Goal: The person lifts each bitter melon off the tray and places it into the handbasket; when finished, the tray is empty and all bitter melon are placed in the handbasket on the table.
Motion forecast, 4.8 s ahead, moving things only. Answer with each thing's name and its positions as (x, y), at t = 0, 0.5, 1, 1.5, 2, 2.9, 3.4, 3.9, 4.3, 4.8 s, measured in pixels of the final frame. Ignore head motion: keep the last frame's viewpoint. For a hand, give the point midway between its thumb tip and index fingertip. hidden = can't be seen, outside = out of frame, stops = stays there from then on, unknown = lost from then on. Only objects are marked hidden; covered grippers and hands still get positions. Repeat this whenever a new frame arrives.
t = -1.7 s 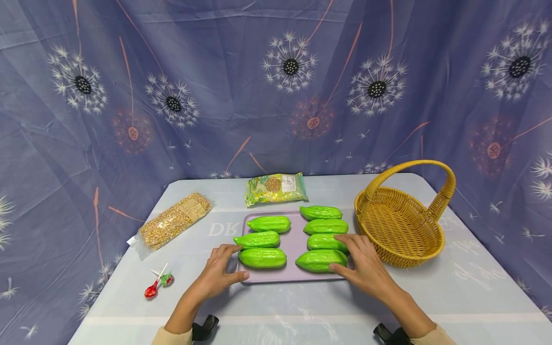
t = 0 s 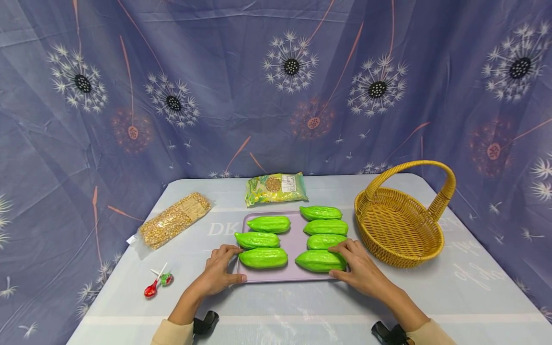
green bitter melon: (321, 261) (319, 260) (321, 259) (332, 250) (361, 236) (391, 220) (394, 214) (388, 201) (386, 200) (383, 203)
right hand: (330, 265) (330, 266) (333, 263) (347, 252) (376, 239) (409, 223) (411, 214) (400, 201) (397, 200) (394, 202)

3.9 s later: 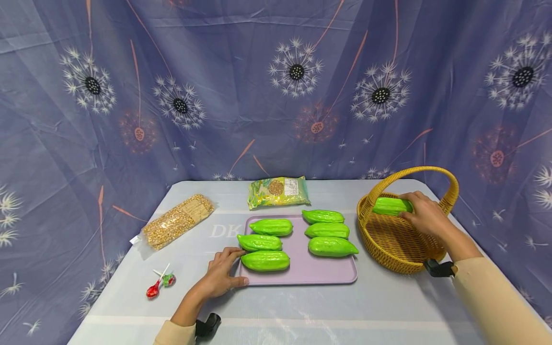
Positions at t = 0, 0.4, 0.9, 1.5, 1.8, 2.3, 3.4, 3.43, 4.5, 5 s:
green bitter melon: (391, 206) (388, 205) (386, 207) (385, 210) (386, 214) (387, 224) (387, 228) stops
yellow wicker handbasket: (403, 229) (403, 229) (403, 229) (403, 229) (402, 233) (403, 245) (406, 250) stops
right hand: (403, 206) (400, 205) (397, 207) (398, 209) (398, 213) (400, 225) (396, 227) (396, 228) (386, 231) (373, 245)

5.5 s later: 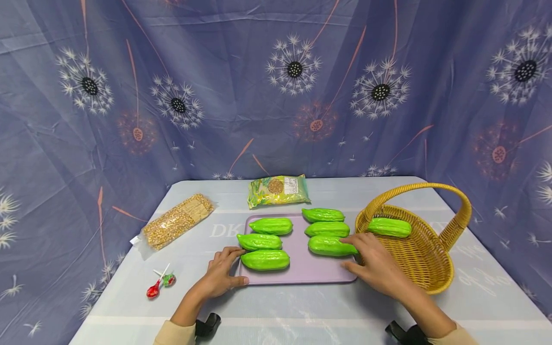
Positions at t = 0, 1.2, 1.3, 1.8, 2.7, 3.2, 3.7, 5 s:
green bitter melon: (331, 246) (324, 249) (323, 250) (324, 251) (323, 250) (346, 246) (381, 242) (391, 229)
right hand: (343, 255) (319, 253) (318, 253) (322, 254) (326, 253) (352, 249) (386, 246) (397, 230)

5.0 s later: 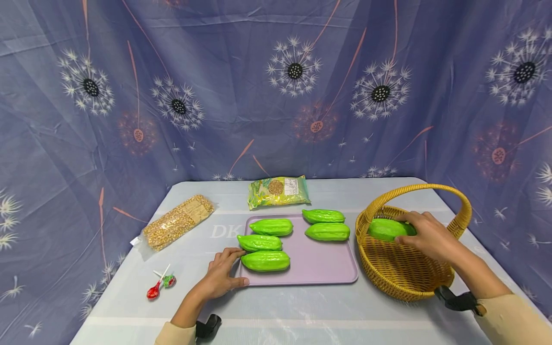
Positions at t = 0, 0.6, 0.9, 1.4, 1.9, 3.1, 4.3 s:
green bitter melon: (392, 230) (386, 233) (386, 235) (385, 237) stops
right hand: (398, 231) (391, 234) (390, 237) (388, 239) stops

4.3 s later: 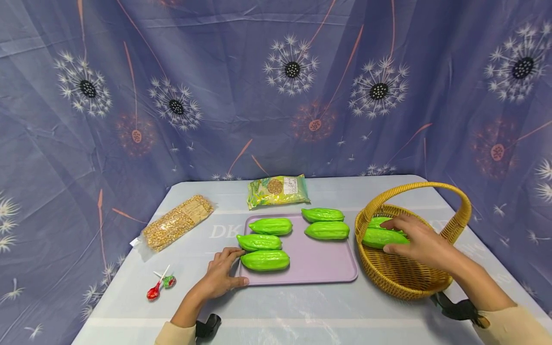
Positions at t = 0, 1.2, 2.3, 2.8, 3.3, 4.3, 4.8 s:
green bitter melon: (327, 230) (327, 230) (325, 230) (325, 230) (322, 234) (315, 247) (314, 250)
right hand: (385, 239) (334, 245) (318, 230) (318, 231) (317, 235) (315, 250) (314, 253)

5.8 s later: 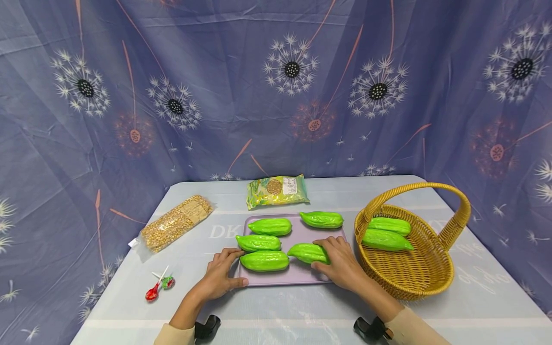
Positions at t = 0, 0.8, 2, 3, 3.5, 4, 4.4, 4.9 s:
green bitter melon: (311, 253) (327, 244) (380, 246) (394, 250) (391, 252) stops
right hand: (314, 256) (332, 247) (388, 249) (404, 252) (400, 255) (398, 257) stops

